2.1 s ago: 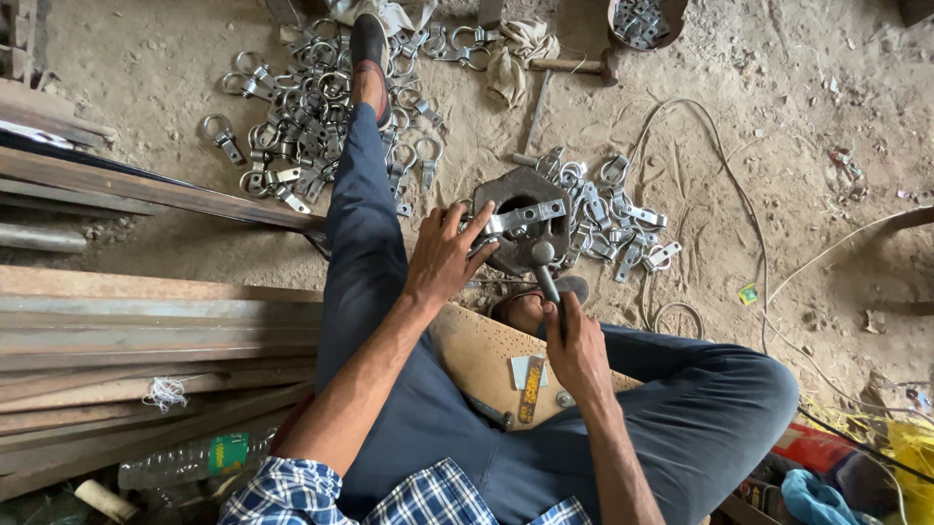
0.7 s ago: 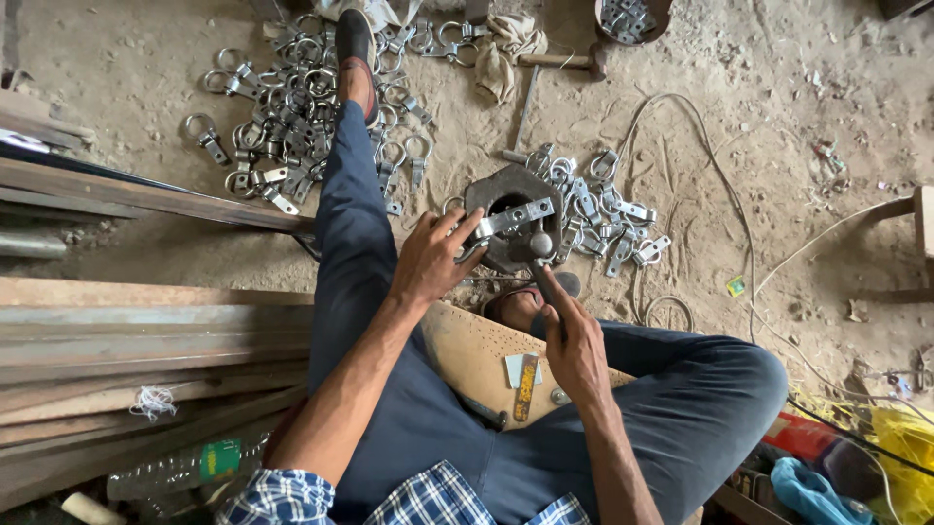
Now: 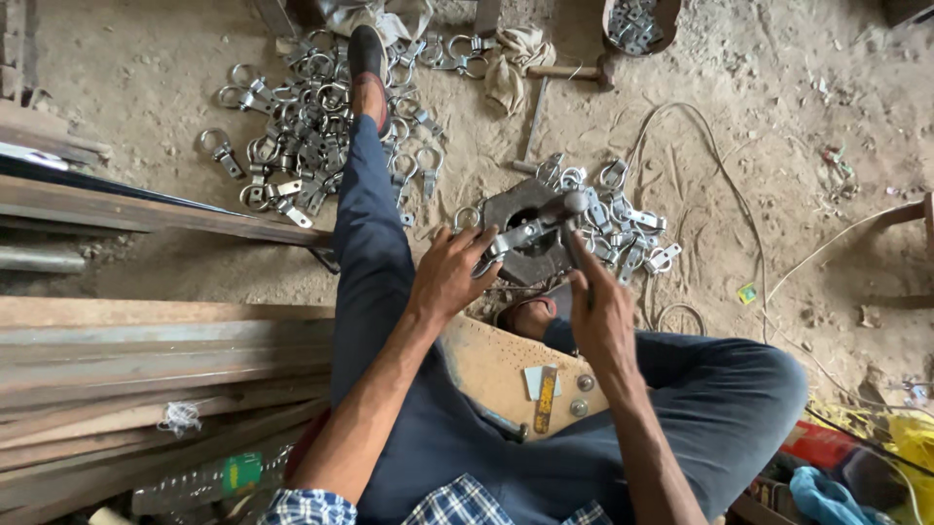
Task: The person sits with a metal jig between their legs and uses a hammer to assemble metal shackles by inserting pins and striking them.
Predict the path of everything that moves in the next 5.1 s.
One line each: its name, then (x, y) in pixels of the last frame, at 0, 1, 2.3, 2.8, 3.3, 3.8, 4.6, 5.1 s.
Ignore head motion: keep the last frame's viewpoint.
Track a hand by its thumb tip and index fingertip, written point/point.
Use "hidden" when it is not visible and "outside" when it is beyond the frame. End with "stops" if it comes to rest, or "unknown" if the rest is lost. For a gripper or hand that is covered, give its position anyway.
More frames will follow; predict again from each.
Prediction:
dark-handled hammer: (572, 241) (609, 260) (571, 282) (571, 282) (571, 282) (571, 282) (599, 252) (600, 234)
left hand: (499, 261)/(494, 224) (503, 262)/(498, 224) (500, 262)/(498, 221) (501, 265)/(499, 222) (499, 266)/(496, 221) (494, 256)/(487, 230) (488, 232)/(477, 239) (493, 238)/(480, 242)
right hand: (575, 270)/(576, 232) (604, 288)/(618, 249) (583, 321)/(577, 267) (565, 306)/(577, 266) (566, 305)/(577, 264) (566, 304)/(579, 264) (589, 279)/(606, 238) (592, 267)/(609, 228)

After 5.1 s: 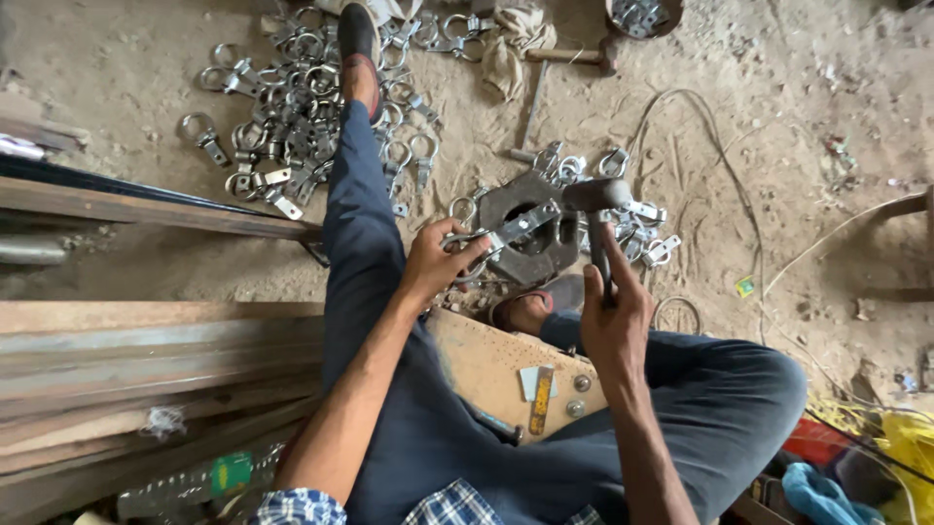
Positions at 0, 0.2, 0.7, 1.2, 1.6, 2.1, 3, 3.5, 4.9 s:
dark-handled hammer: (600, 241) (611, 246) (591, 281) (530, 406) (524, 401) stops
steel ring shackle with strap: (498, 238) (499, 238) (501, 239) (453, 256) (454, 243) (523, 283) (525, 292) (509, 311) (518, 324)
left hand: (488, 242)/(475, 245) (487, 242)/(470, 249) (503, 259)/(481, 221) (445, 220)/(454, 228) (433, 232)/(448, 241) (515, 289)/(519, 267) (537, 301)/(514, 298) (501, 307)/(491, 308) (545, 320)/(533, 313)
right hand: (591, 275)/(609, 233) (600, 274)/(622, 237) (583, 310)/(601, 271) (530, 417)/(523, 378) (548, 363)/(557, 326) (570, 305)/(575, 292) (570, 300)/(577, 288) (541, 318)/(551, 325) (573, 298)/(571, 345)

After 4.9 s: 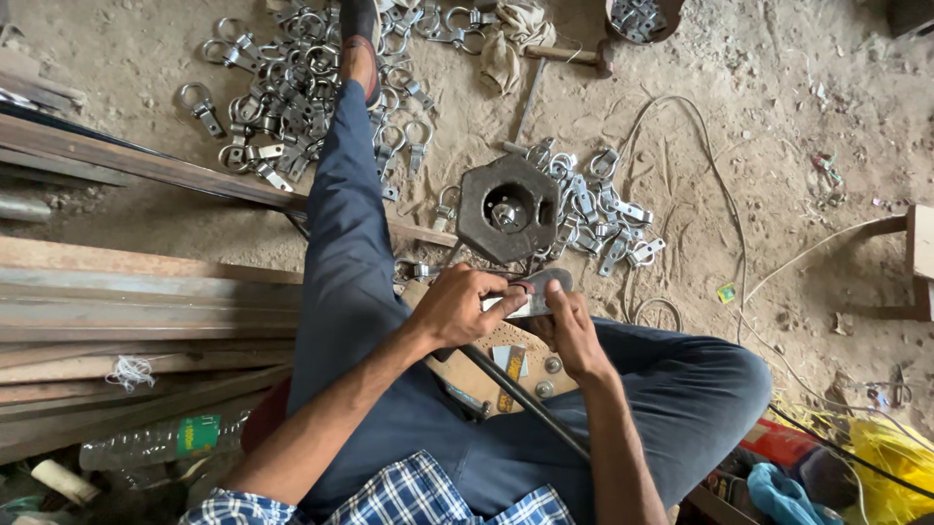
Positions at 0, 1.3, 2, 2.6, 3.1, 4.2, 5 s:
steel ring shackle with strap: (499, 305) (500, 302) (496, 301) (496, 298) (467, 268) (476, 261) hidden
small metal piece: hidden hidden hidden (558, 286) (554, 289) (631, 292) outside
left hand: (525, 300)/(515, 295) (524, 301)/(506, 300) (524, 301)/(507, 297) (522, 294)/(500, 313) (489, 260)/(464, 294) (461, 263)/(457, 221) (531, 231)/(526, 203)
right hand: (555, 284)/(551, 330) (546, 285)/(547, 330) (546, 284)/(549, 326) (577, 272)/(570, 314) (570, 271)/(549, 309) (625, 298)/(619, 293) outside

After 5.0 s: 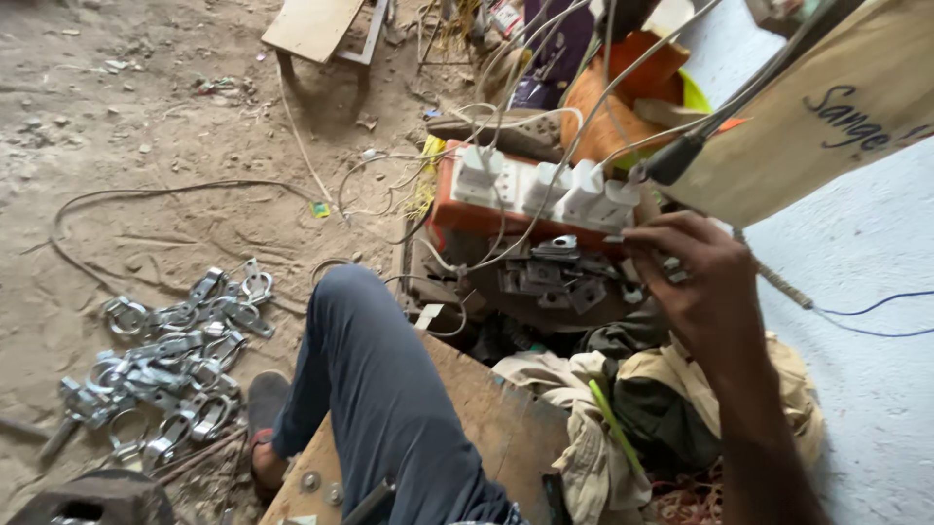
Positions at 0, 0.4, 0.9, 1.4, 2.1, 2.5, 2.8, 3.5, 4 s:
small metal piece: (616, 239) (596, 277) hidden hidden hidden hidden hidden hidden hidden
steel ring shackle with strap: hidden hidden hidden hidden hidden hidden hidden (195, 317) outside
left hand: (167, 401)/(125, 398) (132, 461)/(85, 466) outside outside outside outside outside outside outside
right hand: (631, 253)/(627, 229) (613, 283)/(609, 265) (349, 441)/(341, 429) (322, 491)/(307, 486) (312, 500)/(295, 492) (261, 377)/(244, 377) (219, 318)/(221, 317) (194, 341)/(202, 330) outside

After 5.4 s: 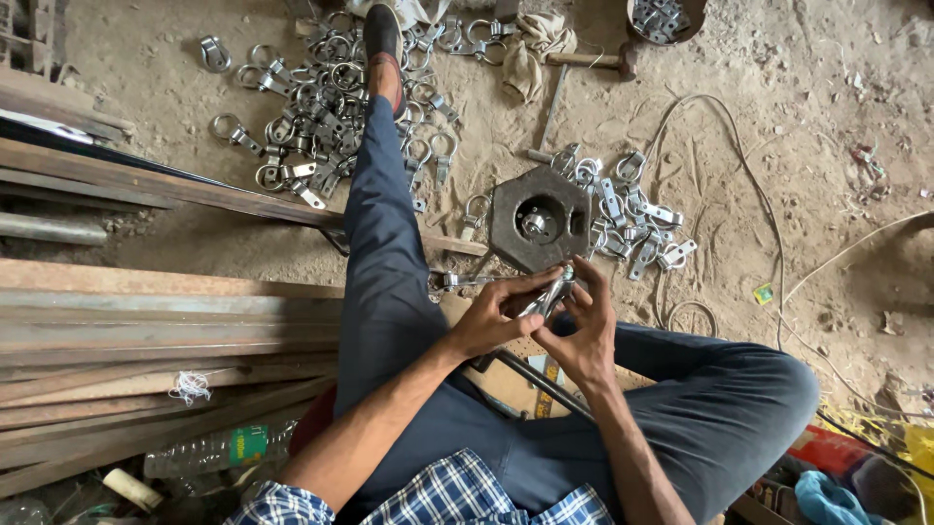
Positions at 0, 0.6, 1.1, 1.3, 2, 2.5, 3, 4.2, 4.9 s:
steel ring shackle with strap: (549, 296) (547, 298) (551, 298) (555, 300) (578, 293) (589, 291) (588, 303) (561, 289) (557, 290)
left hand: (537, 321)/(557, 272) (529, 312)/(555, 267) (538, 320)/(555, 270) (537, 325)/(559, 270) (533, 323)/(555, 257) (543, 310)/(563, 292) (535, 309)/(562, 298) (524, 284)/(533, 272) (513, 272)/(526, 272)
right hand: (532, 322)/(576, 259) (548, 315)/(577, 266) (554, 302)/(587, 259) (572, 306)/(598, 256) (652, 295)/(602, 276) (663, 294)/(615, 276) (647, 283)/(615, 285) (574, 298)/(571, 277) (625, 284)/(574, 284)

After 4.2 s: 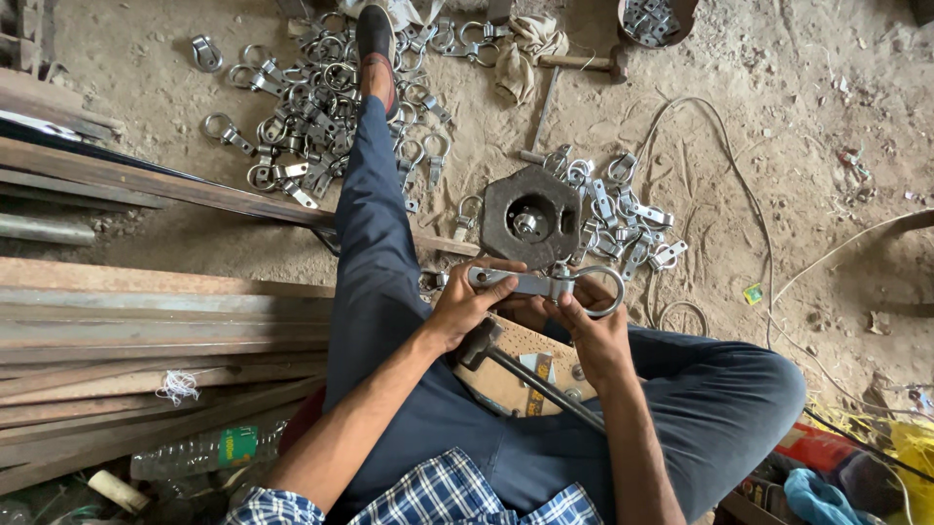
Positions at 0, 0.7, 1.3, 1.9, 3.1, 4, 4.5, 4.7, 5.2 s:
steel ring shackle with strap: (552, 287) (548, 288) (546, 289) (550, 296) (499, 277) (481, 245) (484, 242) (489, 246) (478, 243)
left hand: (514, 282)/(524, 271) (504, 270)/(517, 271) (500, 265)/(516, 269) (498, 265)/(520, 275) (484, 254)/(496, 253) (498, 294)/(494, 247) (486, 275)/(500, 246) (485, 276)/(504, 249) (489, 271)/(481, 249)
right hand: (564, 295)/(562, 275) (614, 281)/(565, 282) (580, 286)/(567, 275) (580, 292)/(567, 280) (524, 311)/(522, 281) (544, 367)/(536, 337) (516, 388)/(529, 382) (514, 386)/(525, 374) (517, 385)/(516, 357)

